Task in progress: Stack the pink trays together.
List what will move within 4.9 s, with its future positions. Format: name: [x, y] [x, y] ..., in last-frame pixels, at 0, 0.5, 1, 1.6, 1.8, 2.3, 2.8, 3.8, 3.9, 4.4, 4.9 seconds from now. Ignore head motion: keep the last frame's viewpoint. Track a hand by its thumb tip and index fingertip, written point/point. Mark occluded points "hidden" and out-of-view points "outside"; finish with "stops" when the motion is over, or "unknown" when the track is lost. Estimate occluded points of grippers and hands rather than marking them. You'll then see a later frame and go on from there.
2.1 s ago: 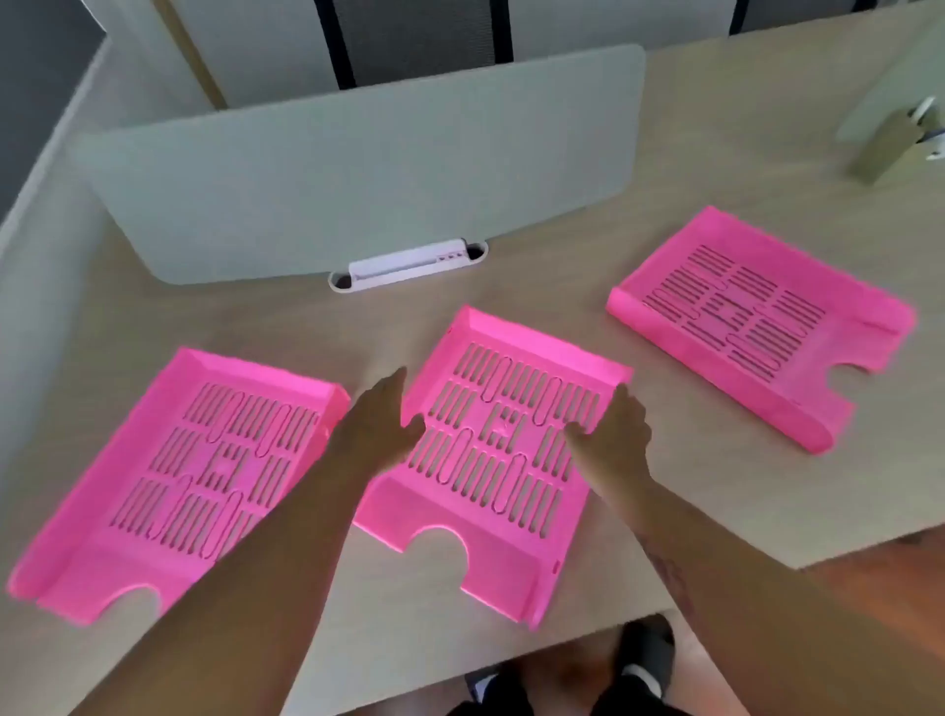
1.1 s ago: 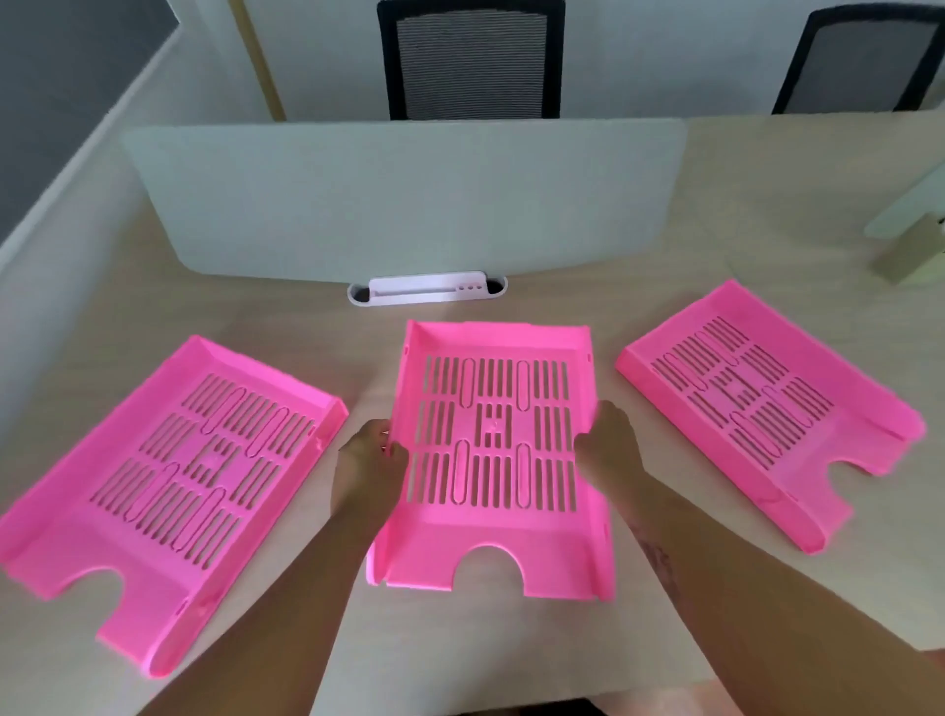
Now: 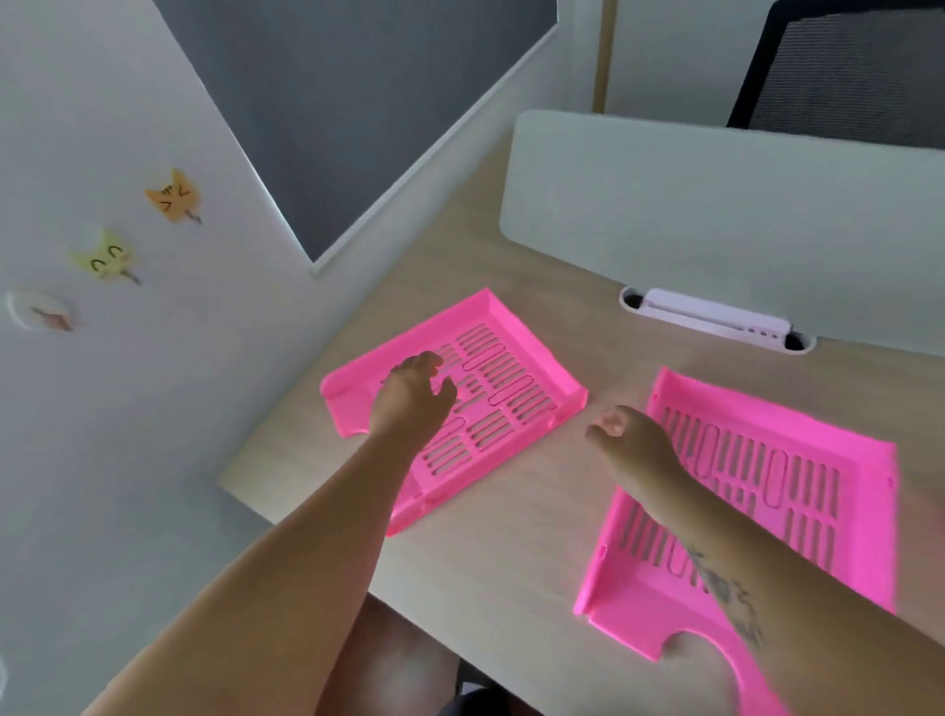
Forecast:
pink slotted tray: [450, 406] [443, 402] [488, 360] [757, 467] [763, 520] [753, 532] [735, 506] [702, 466] [702, 470] [703, 452] [701, 467]
left hand: [446, 380]/[440, 365] [380, 355]/[379, 338] [409, 310]/[397, 316] [624, 401]/[608, 415] [633, 457]/[620, 472] [644, 492]/[616, 471] [619, 502]/[626, 510] [572, 519]/[578, 498] [572, 519]/[581, 496] [580, 490]/[591, 496] [564, 515]/[577, 491]
right hand: [589, 431]/[594, 427] [509, 433]/[515, 443] [589, 380]/[594, 378] outside/[937, 465] outside/[934, 524] [914, 564]/outside [869, 600]/[849, 597] [798, 620]/[802, 603] [799, 621]/[808, 601] [799, 591]/[801, 591] [786, 627]/[795, 607]

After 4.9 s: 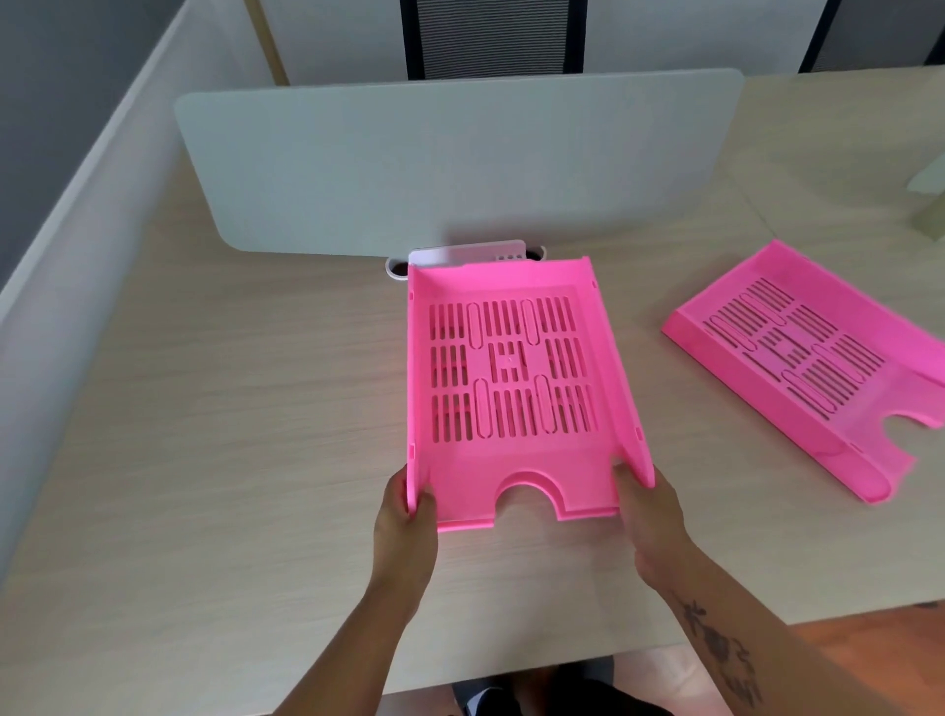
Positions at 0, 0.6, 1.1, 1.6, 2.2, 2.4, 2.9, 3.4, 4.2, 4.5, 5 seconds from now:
pink slotted tray: [515, 410] [515, 410] [515, 410] [515, 410] [515, 410] [515, 410] [515, 410] [515, 410] [508, 400] [506, 388] [511, 409]
pink slotted tray: [512, 385] [498, 369] [503, 372] [503, 372] [503, 372] [503, 372] [503, 372] [503, 372] [505, 373] [502, 363] [505, 363]
pink slotted tray: [808, 365] [808, 365] [808, 365] [814, 365] [790, 369] [767, 327] [537, 306] [506, 338] [503, 340] [503, 337] [505, 313]
left hand: [425, 492]/[427, 464] [419, 457]/[403, 434] [729, 347]/[674, 316] [863, 424]/[778, 413] [754, 412]/[749, 404] [710, 386]/[703, 369] [436, 368]/[425, 340] [400, 409]/[399, 375] [431, 452]/[421, 430] [422, 451]/[416, 431] [403, 379]/[418, 375]
right hand: [613, 469]/[613, 451] [597, 439]/[603, 425] [839, 360]/[837, 344] outside/[942, 342] outside/[920, 376] outside/[910, 354] [690, 350]/[664, 329] [636, 381]/[618, 370] [598, 428]/[602, 404] [601, 429]/[596, 411] [611, 370]/[609, 346]

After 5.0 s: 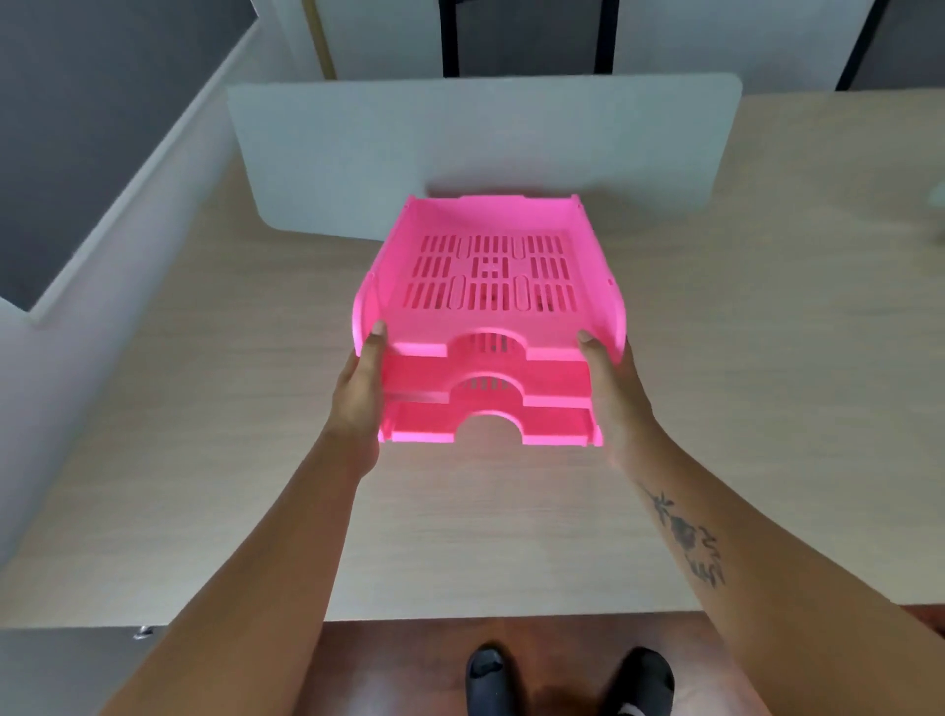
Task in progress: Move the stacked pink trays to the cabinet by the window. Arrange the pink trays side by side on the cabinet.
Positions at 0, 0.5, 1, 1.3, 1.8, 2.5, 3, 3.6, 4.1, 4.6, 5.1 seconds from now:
pink slotted tray: [490, 372] [504, 361] [503, 363] [371, 592] hidden hidden hidden hidden hidden hidden hidden
pink slotted tray: [489, 331] [501, 310] [487, 290] [308, 519] hidden hidden hidden hidden hidden hidden hidden
pink slotted tray: [489, 282] [504, 250] [510, 208] [259, 531] hidden hidden hidden hidden hidden hidden hidden
left hand: [386, 324]/[408, 332] [387, 287]/[412, 301] [333, 312]/[357, 314] outside unknown
right hand: [572, 331]/[584, 319] [610, 284]/[599, 275] [692, 227]/[641, 228] [569, 432]/[497, 380] unknown

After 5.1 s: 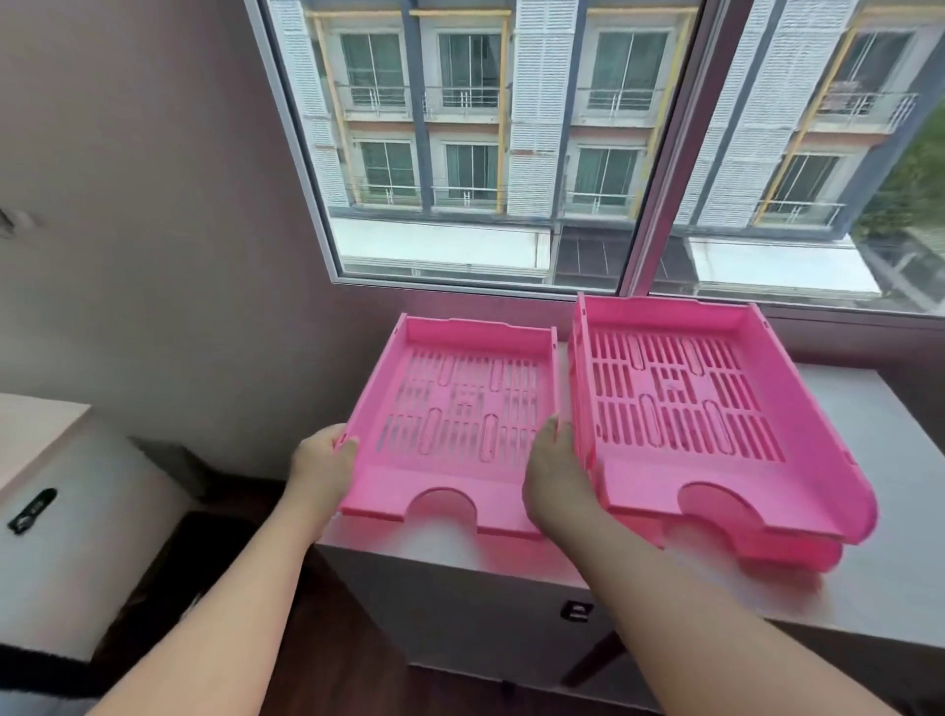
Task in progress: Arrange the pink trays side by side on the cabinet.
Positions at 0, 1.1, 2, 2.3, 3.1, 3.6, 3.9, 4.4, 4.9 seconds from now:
pink slotted tray: [685, 472] [685, 472] [685, 472] [685, 472] [685, 472] [685, 472] [685, 472] [663, 429] [650, 416]
pink slotted tray: [687, 416] [690, 412] outside [941, 481] [898, 461] [890, 456] [890, 456] [863, 449] [845, 436]
pink slotted tray: [459, 421] [459, 431] [459, 431] [459, 431] [459, 431] [459, 431] [459, 431] [458, 424] [461, 401]
left hand: [349, 441]/[365, 443] [607, 403]/[586, 374] [886, 440]/[863, 425] [858, 491]/[828, 466] [808, 479]/[764, 436] [809, 466]/[760, 434] [629, 467]/[582, 435] [569, 456]/[534, 440] [567, 435]/[531, 413]
right hand: [545, 461]/[555, 414] [829, 438]/[815, 422] outside outside outside outside [797, 481]/[811, 433] [764, 501]/[774, 435] [750, 485]/[765, 422]

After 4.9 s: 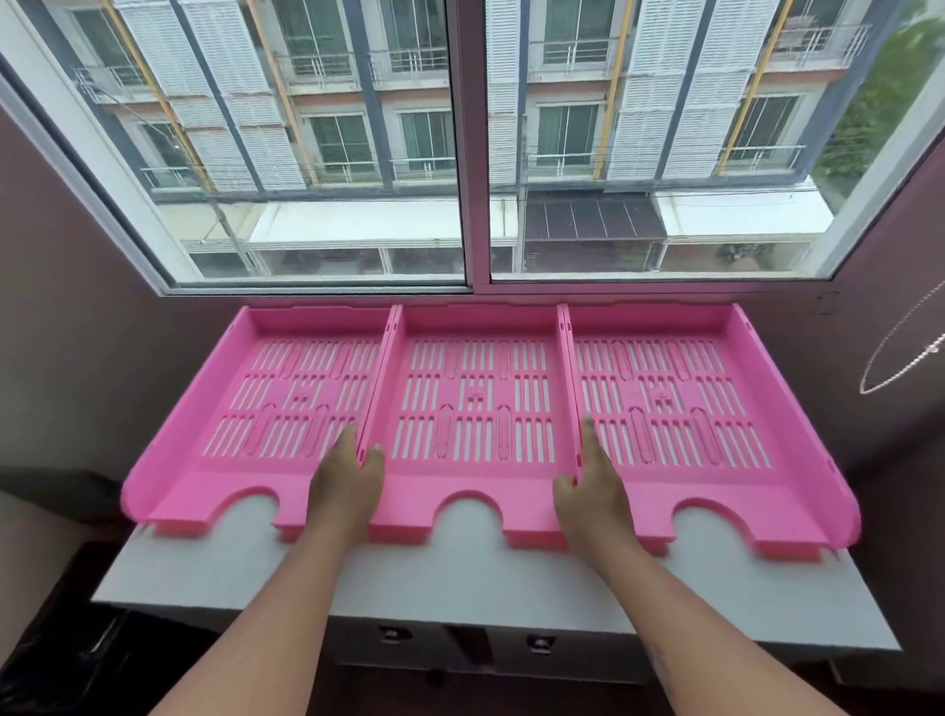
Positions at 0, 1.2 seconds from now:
left hand: [381, 447]/[352, 424] [362, 495]/[344, 464]
right hand: [570, 480]/[588, 412] [571, 506]/[562, 476]

